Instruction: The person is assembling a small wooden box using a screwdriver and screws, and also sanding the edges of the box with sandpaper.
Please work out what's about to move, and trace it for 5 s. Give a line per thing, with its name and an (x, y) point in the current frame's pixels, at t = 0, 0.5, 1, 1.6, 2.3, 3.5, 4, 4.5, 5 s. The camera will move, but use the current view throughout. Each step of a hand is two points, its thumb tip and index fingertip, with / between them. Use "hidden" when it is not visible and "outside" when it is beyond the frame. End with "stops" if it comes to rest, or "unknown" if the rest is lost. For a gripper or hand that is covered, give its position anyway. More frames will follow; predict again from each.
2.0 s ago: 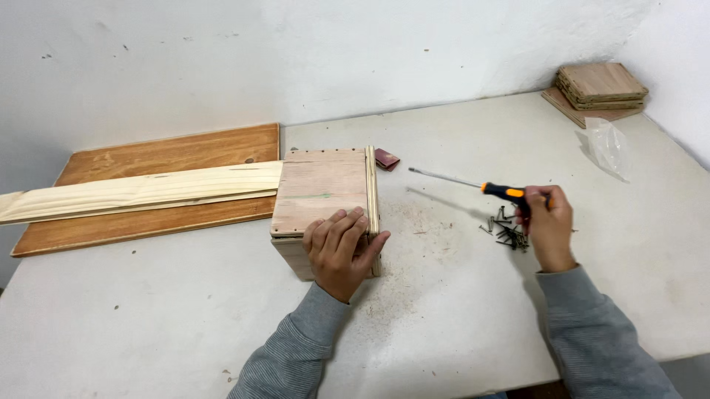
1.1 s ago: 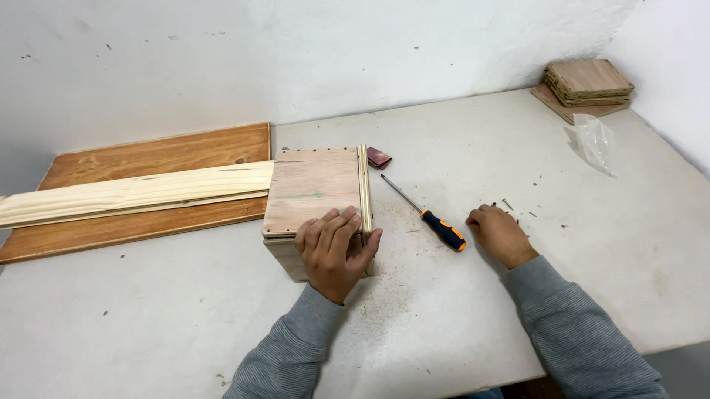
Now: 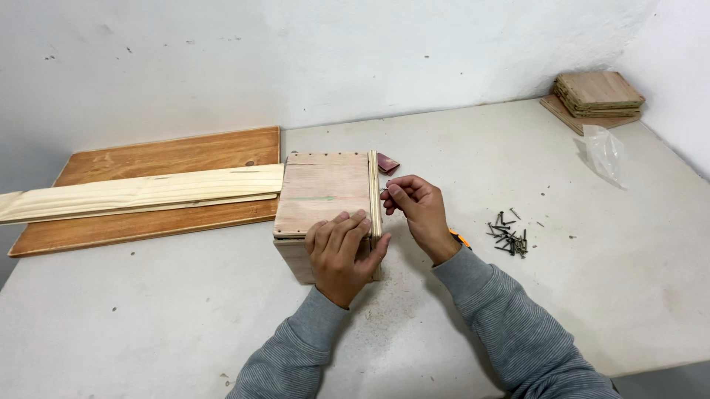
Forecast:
black and orange screwdriver: (453, 235) (453, 235) (453, 235) (434, 213) (486, 177) (484, 174) (484, 177) (489, 168) (487, 175)
right hand: (391, 185)/(387, 185) (389, 189)/(382, 194) (392, 178)/(386, 205) (461, 239)/(466, 220) (540, 164)/(544, 159) (532, 162)/(535, 150) (527, 174)/(539, 149) (532, 158)/(541, 133) (528, 158)/(528, 151)

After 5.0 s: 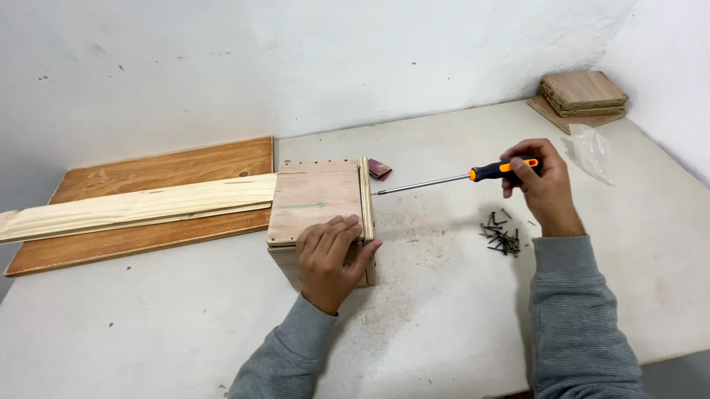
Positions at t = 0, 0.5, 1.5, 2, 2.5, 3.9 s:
left hand: (379, 240)/(361, 229) (299, 234)/(272, 192) stops
right hand: (513, 158)/(513, 151) (520, 165)/(518, 160) (513, 173)/(515, 163) (522, 165)/(519, 162) (519, 160)/(517, 154) (511, 162)/(507, 160)

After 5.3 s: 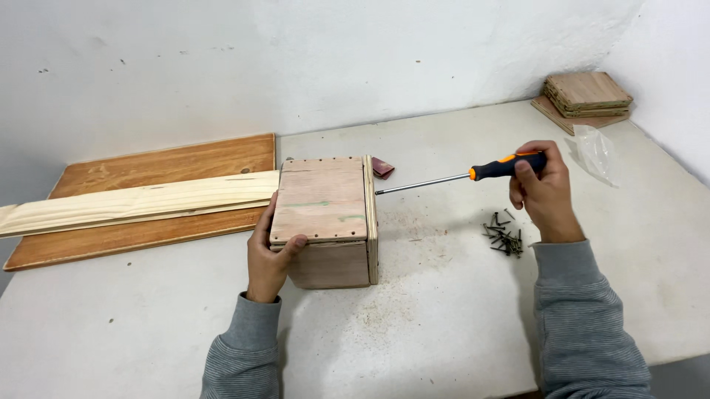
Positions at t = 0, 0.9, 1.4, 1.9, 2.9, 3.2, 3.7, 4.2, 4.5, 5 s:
black and orange screwdriver: (469, 174) (466, 177) (465, 178) (466, 183) (470, 185) (466, 190) (464, 204) (427, 234) (430, 239) (430, 239)
right hand: (518, 158)/(522, 151) (518, 173)/(518, 152) (522, 158)/(517, 162) (528, 171)/(525, 164) (517, 180)/(508, 164) (511, 178)/(506, 176) (516, 182)/(504, 196) (450, 253)/(460, 243) (482, 222)/(487, 223) (454, 200)/(453, 203)

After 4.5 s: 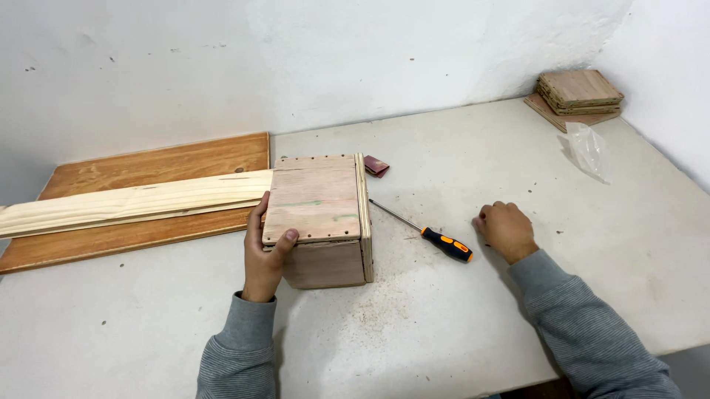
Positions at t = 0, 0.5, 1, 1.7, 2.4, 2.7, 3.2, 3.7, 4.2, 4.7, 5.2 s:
black and orange screwdriver: (423, 232) (423, 232) (423, 232) (423, 232) (423, 232) (423, 219) (424, 208) (451, 170) (456, 173) stops
right hand: (478, 219)/(483, 219) (450, 196)/(449, 200) (371, 158)/(371, 150) (365, 169)/(365, 169) (366, 161)/(368, 173) (374, 196)/(383, 194) (458, 220)/(458, 204) (518, 166)/(514, 163) (521, 169)/(516, 166) (522, 171)/(517, 168) (522, 178)/(522, 170)

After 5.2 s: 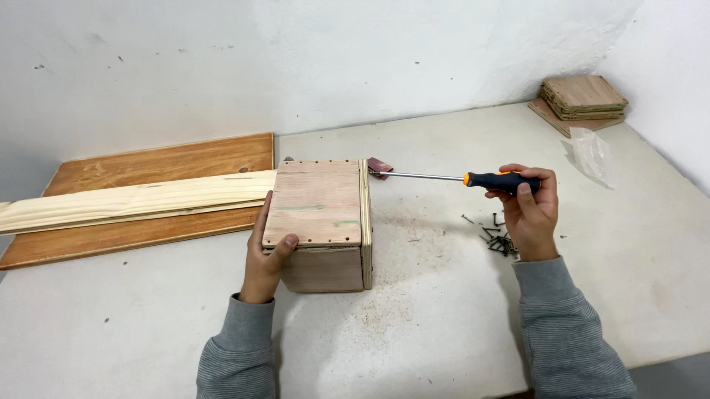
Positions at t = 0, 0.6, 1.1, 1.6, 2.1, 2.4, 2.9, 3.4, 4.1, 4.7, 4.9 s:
black and orange screwdriver: (465, 178) (459, 179) (457, 179) (460, 179) (458, 184) (460, 181) (456, 185) (456, 187) (456, 191) (454, 188) (446, 195)
right hand: (528, 182)/(528, 174) (504, 192)/(515, 164) (499, 188)/(509, 169) (503, 192)/(513, 165) (509, 177)/(497, 183) (508, 180)/(503, 175) (507, 177)/(497, 193) (505, 184)/(494, 188) (485, 204)/(480, 179) (478, 196)/(471, 172) (482, 186)/(468, 197)

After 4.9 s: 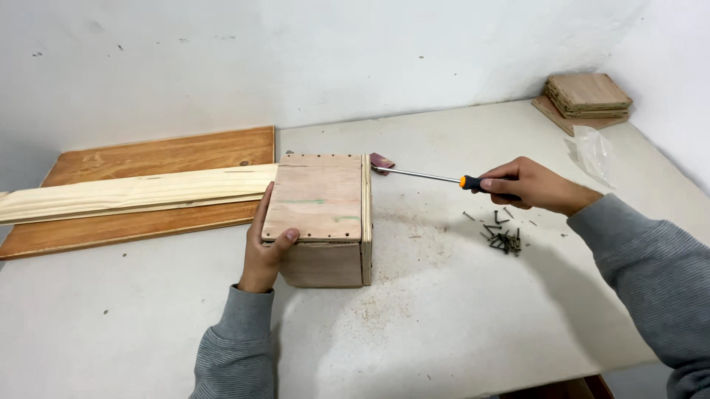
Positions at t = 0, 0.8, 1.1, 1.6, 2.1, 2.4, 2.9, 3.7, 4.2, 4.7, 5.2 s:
black and orange screwdriver: (460, 182) (465, 201) (458, 219) (465, 229) (465, 229) (465, 229) (462, 223) (460, 220) (477, 198) (499, 125) (451, 119)
small plywood box: (318, 219) (329, 218) (342, 216) (363, 206) stops
left hand: (295, 231)/(269, 180) (307, 234)/(273, 188) (323, 234)/(310, 215) (354, 223)/(339, 204) (354, 229)/(339, 201) (355, 232)/(338, 206) (358, 229)/(340, 202) (358, 226)/(331, 199) (403, 203)/(396, 196) (405, 199)/(401, 202) (402, 199)/(400, 201)
right hand: (486, 183)/(472, 194) (477, 217)/(477, 210) (459, 223)/(466, 222) (464, 198)/(466, 195) (402, 197)/(399, 186) (396, 202)/(396, 195) (395, 197)/(399, 189) (481, 256)/(495, 236) (495, 194)/(506, 184) (549, 41)/outside (454, 26)/outside

